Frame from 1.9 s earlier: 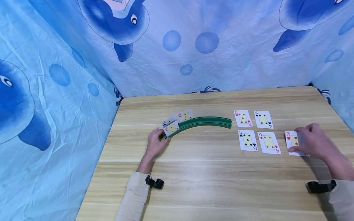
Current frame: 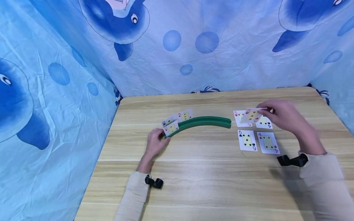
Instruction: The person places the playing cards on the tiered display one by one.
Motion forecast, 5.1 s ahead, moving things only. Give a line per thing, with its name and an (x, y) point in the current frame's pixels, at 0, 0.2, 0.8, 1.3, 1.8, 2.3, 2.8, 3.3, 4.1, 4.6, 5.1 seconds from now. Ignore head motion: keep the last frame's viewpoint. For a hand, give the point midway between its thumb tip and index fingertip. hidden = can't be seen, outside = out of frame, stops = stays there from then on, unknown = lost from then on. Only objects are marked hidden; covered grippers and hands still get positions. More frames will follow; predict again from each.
three of hearts playing card: (252, 115) (242, 113) (218, 110) (200, 113) (191, 117) (187, 121) stops
right hand: (257, 111) (245, 108) (219, 105) (199, 107) (191, 113) (186, 116) (186, 118) (195, 110) (235, 101) (253, 104) (260, 111)

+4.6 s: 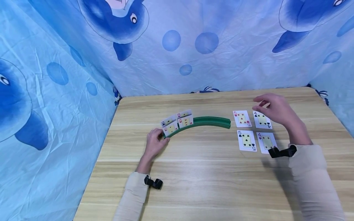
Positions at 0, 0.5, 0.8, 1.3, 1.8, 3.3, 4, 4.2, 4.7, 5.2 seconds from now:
four of clubs playing card: (262, 120) (262, 120) (262, 120) (262, 120) (262, 120) (265, 120) (266, 121) (264, 117) (247, 106) (230, 101)
right hand: (253, 104) (260, 111) (261, 115) (260, 121) (258, 123) (267, 117) (271, 117) (268, 113) (252, 102) (234, 98)

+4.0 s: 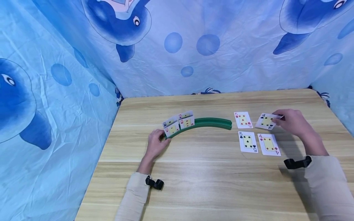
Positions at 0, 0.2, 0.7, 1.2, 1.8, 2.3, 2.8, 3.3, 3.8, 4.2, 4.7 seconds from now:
four of clubs playing card: (267, 122) (265, 117) (248, 107) (231, 102) (214, 106) (205, 110) (202, 112) stops
right hand: (272, 118) (269, 114) (252, 103) (235, 98) (216, 102) (206, 105) (202, 108) (201, 109) (203, 110) (217, 105) (235, 110)

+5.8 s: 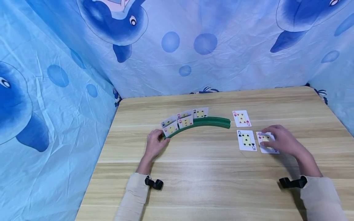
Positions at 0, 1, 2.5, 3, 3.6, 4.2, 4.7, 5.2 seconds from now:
four of diamonds playing card: (267, 142) (268, 142) (266, 142) (269, 140) (276, 140) (273, 133) (255, 116) (232, 111)
right hand: (260, 139) (263, 146) (263, 146) (266, 141) (280, 138) (280, 130) (261, 114) (235, 108)

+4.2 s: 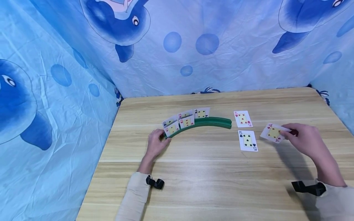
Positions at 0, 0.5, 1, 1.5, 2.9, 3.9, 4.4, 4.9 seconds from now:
four of diamonds playing card: (274, 133) (256, 117) (233, 111) (215, 113) (203, 118) stops
right hand: (281, 131) (263, 114) (237, 108) (217, 109) (205, 114) (219, 109) (236, 105) (242, 111)

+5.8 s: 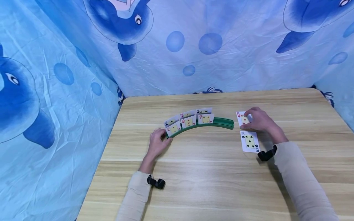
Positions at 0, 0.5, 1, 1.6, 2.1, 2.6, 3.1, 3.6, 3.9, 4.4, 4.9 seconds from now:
five of hearts playing card: (244, 120) (243, 119) (245, 115) (249, 117) (251, 118) (246, 109) (233, 104) (222, 110) (222, 111) (222, 113) (222, 114)
right hand: (242, 122) (241, 123) (242, 114) (251, 113) (254, 115) (251, 105) (237, 101) (224, 105) (224, 107) (224, 109) (228, 109)

